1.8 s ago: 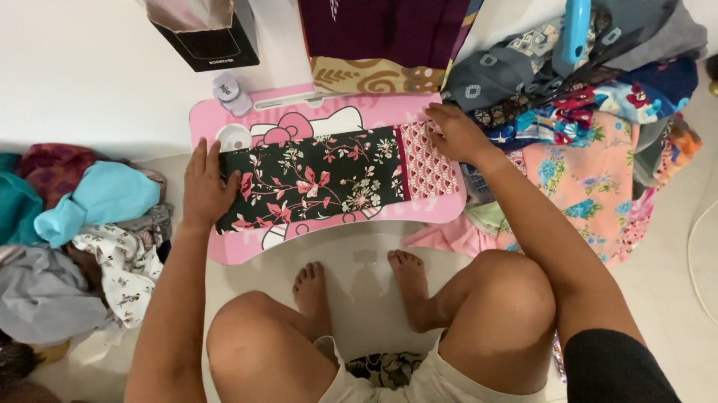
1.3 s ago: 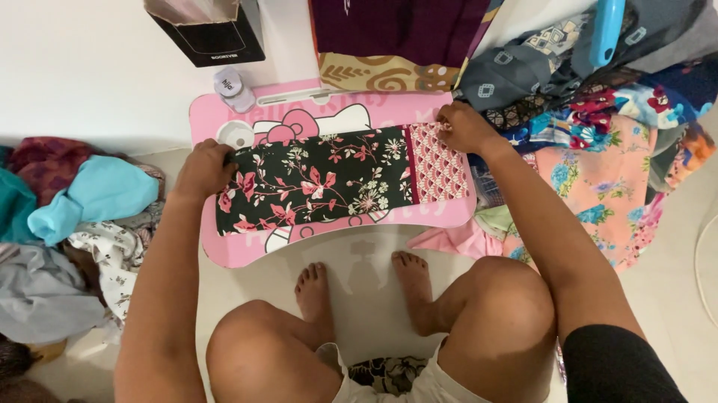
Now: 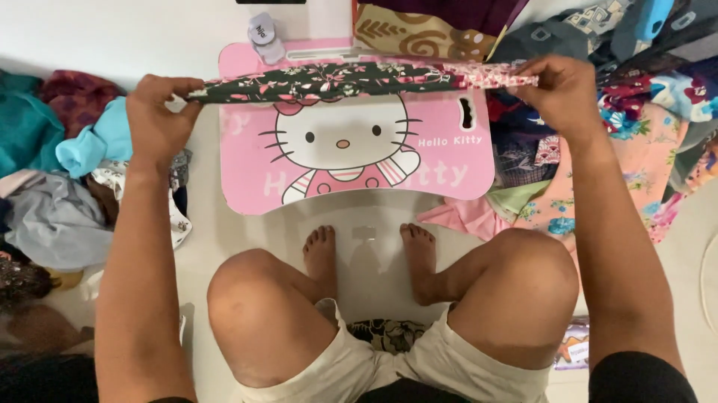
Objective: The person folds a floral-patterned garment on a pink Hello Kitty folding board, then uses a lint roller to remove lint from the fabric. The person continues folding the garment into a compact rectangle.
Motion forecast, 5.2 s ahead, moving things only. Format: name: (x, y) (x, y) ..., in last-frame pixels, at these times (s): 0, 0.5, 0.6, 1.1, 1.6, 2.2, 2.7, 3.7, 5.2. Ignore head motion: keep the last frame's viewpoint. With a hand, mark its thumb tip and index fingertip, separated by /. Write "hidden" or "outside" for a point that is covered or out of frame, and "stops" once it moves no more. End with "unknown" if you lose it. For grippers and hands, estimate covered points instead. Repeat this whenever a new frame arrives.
black and pink floral garment: (361, 81) (362, 127) (360, 128) (362, 128) (363, 127) (360, 129) (359, 130) (355, 146) (355, 146)
blue-handled lint roller: (656, 16) hidden hidden hidden hidden hidden hidden hidden outside
left hand: (197, 99)/(200, 82) (256, 172)/(251, 156) (253, 174)/(251, 164) (246, 161)/(244, 154) (250, 164)/(244, 159) (247, 167)/(240, 160) (246, 169)/(238, 160) (294, 192)/(276, 155) (266, 170)/(237, 141)
right hand: (509, 85)/(519, 80) (479, 155)/(470, 145) (478, 155)/(470, 147) (475, 156)/(470, 150) (475, 156)/(470, 150) (476, 153)/(472, 151) (476, 152)/(475, 149) (442, 150)/(459, 118) outside

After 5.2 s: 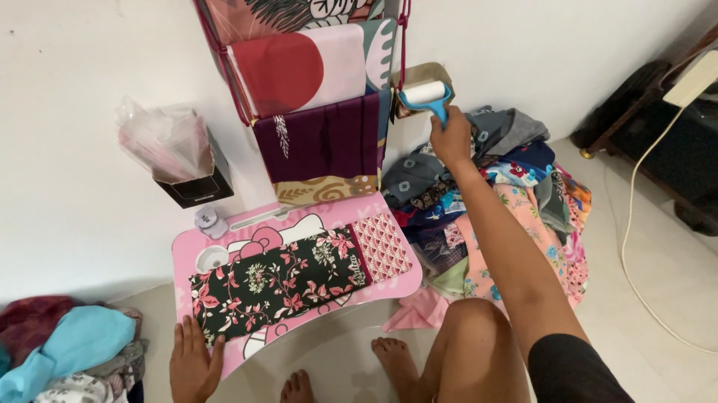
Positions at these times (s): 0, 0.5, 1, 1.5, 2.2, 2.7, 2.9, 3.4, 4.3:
blue-handled lint roller: (430, 101) (395, 195) (318, 257) (203, 311) (314, 298) (248, 330) (325, 298) (370, 275) (226, 307)
left hand: (221, 335)/(190, 317) (217, 340)/(189, 320) (212, 357)/(178, 338) (191, 371)/(176, 348) (193, 371)/(185, 343) (187, 373)/(181, 346) (189, 370)/(181, 344) (191, 371)/(179, 346) (179, 388)/(160, 360)
right hand: (433, 114)/(437, 113) (413, 200)/(409, 187) (335, 255)/(326, 246) (220, 310)/(215, 302) (328, 298)/(321, 284) (271, 324)/(264, 322) (343, 296)/(338, 289) (389, 276)/(383, 262) (241, 306)/(238, 297)

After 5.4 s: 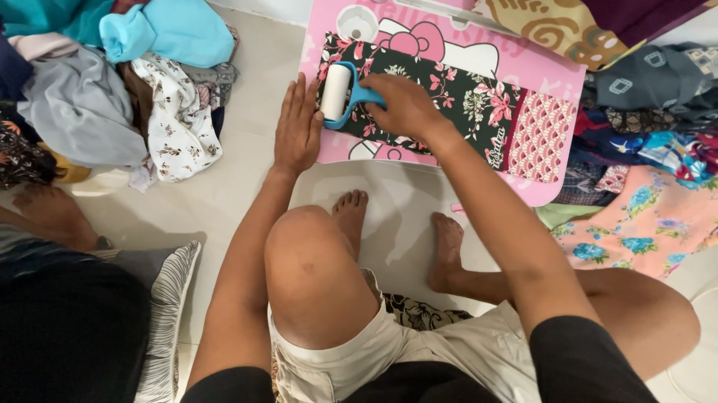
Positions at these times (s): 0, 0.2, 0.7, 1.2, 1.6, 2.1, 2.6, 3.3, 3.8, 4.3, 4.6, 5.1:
blue-handled lint roller: (350, 94) (398, 104) (517, 129) (512, 88) (590, 124) (516, 129) (574, 116) (577, 115) (515, 102) (542, 125) (523, 133) (528, 135)
left hand: (321, 111)/(315, 79) (326, 114)/(324, 88) (332, 115)/(324, 76) (369, 99)/(348, 56) (377, 99)/(355, 55) (375, 101)/(353, 57) (375, 100)/(352, 56) (374, 104)/(351, 60) (373, 105)/(351, 61) (377, 102)/(355, 58) (378, 102)/(354, 58) (342, 88)/(326, 55)
right hand: (371, 106)/(361, 86) (419, 116)/(409, 98) (539, 138)/(532, 120) (533, 98)/(520, 87) (608, 141)/(607, 121) (536, 141)/(529, 119) (590, 129)/(593, 109) (592, 127)/(596, 108) (536, 113)/(531, 87) (564, 137)/(557, 113) (550, 146)/(540, 133) (548, 151)/(547, 129)

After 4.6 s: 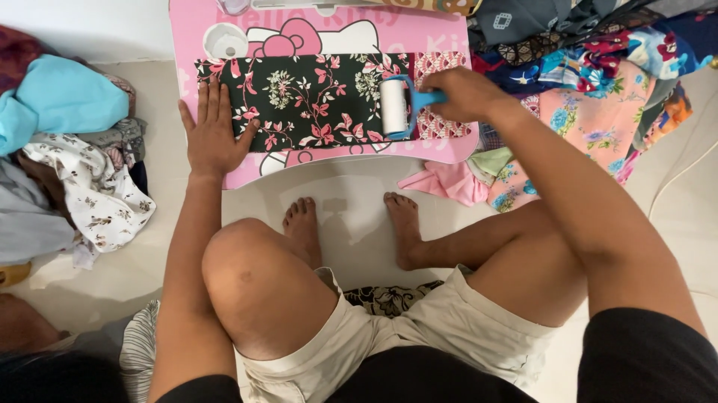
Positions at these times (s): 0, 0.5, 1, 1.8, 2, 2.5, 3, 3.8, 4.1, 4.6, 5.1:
blue-handled lint roller: (408, 104) (417, 103) (276, 108) (440, 78) (388, 60) (462, 68) (283, 82) (351, 99) (315, 113) (251, 126) (440, 112)
left hand: (257, 119)/(222, 83) (218, 117)/(190, 90) (203, 131)/(197, 95) (204, 130)/(202, 103) (202, 131)/(200, 105) (202, 135)/(191, 111) (201, 140)/(189, 114) (201, 139)/(187, 122) (179, 139)/(179, 121) (206, 144)/(179, 124) (211, 141)/(184, 120)
right hand: (436, 109)/(424, 98) (438, 114)/(432, 92) (295, 115)/(290, 109) (467, 80)/(459, 64) (415, 62)/(403, 48) (485, 77)/(481, 58) (305, 90)/(296, 81) (367, 110)/(365, 91) (334, 119)/(323, 111) (268, 136)/(262, 125) (463, 119)/(454, 102)

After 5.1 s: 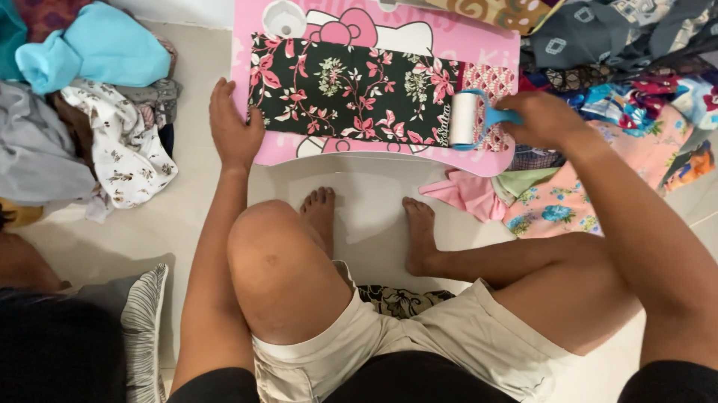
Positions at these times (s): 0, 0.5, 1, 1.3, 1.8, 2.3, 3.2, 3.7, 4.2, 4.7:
blue-handled lint roller: (479, 118) (493, 95) (490, 76) (521, 85) (554, 66) outside outside stops
left hand: (253, 109)/(233, 84) (255, 105)/(238, 82) (254, 107)/(235, 83) (252, 107)/(235, 82) (263, 100)/(242, 74) (259, 91)/(234, 64) (302, 150)/(278, 95) (264, 135)/(269, 125) (265, 139)/(270, 135) (218, 71)/(214, 62)
right hand: (503, 127)/(496, 110) (515, 99)/(514, 82) (514, 81)/(509, 62) (543, 99)/(541, 81) (579, 78)/(577, 58) outside (530, 96)/(543, 63) (475, 147)/(477, 130) (492, 154)/(488, 146) (550, 99)/(554, 88)

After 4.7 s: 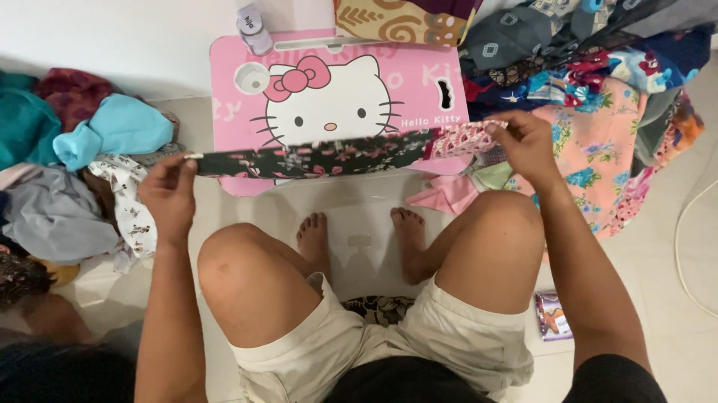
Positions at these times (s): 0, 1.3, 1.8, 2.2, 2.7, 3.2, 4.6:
black and pink floral garment: (346, 154) (349, 147) (350, 146) (351, 137) (351, 126) (386, 112) (385, 114)
left hand: (192, 163)/(188, 157) (229, 115)/(226, 112) (239, 125)/(227, 107) (256, 146)/(232, 145) (262, 136)/(257, 133) (430, 130)/(423, 117) (420, 182)/(413, 147)
right hand: (489, 130)/(489, 120) (459, 99)/(458, 96) (457, 97)/(451, 88) (348, 146)/(344, 118) (339, 93)/(343, 81) (411, 73)/(379, 69) (413, 76)/(413, 48)

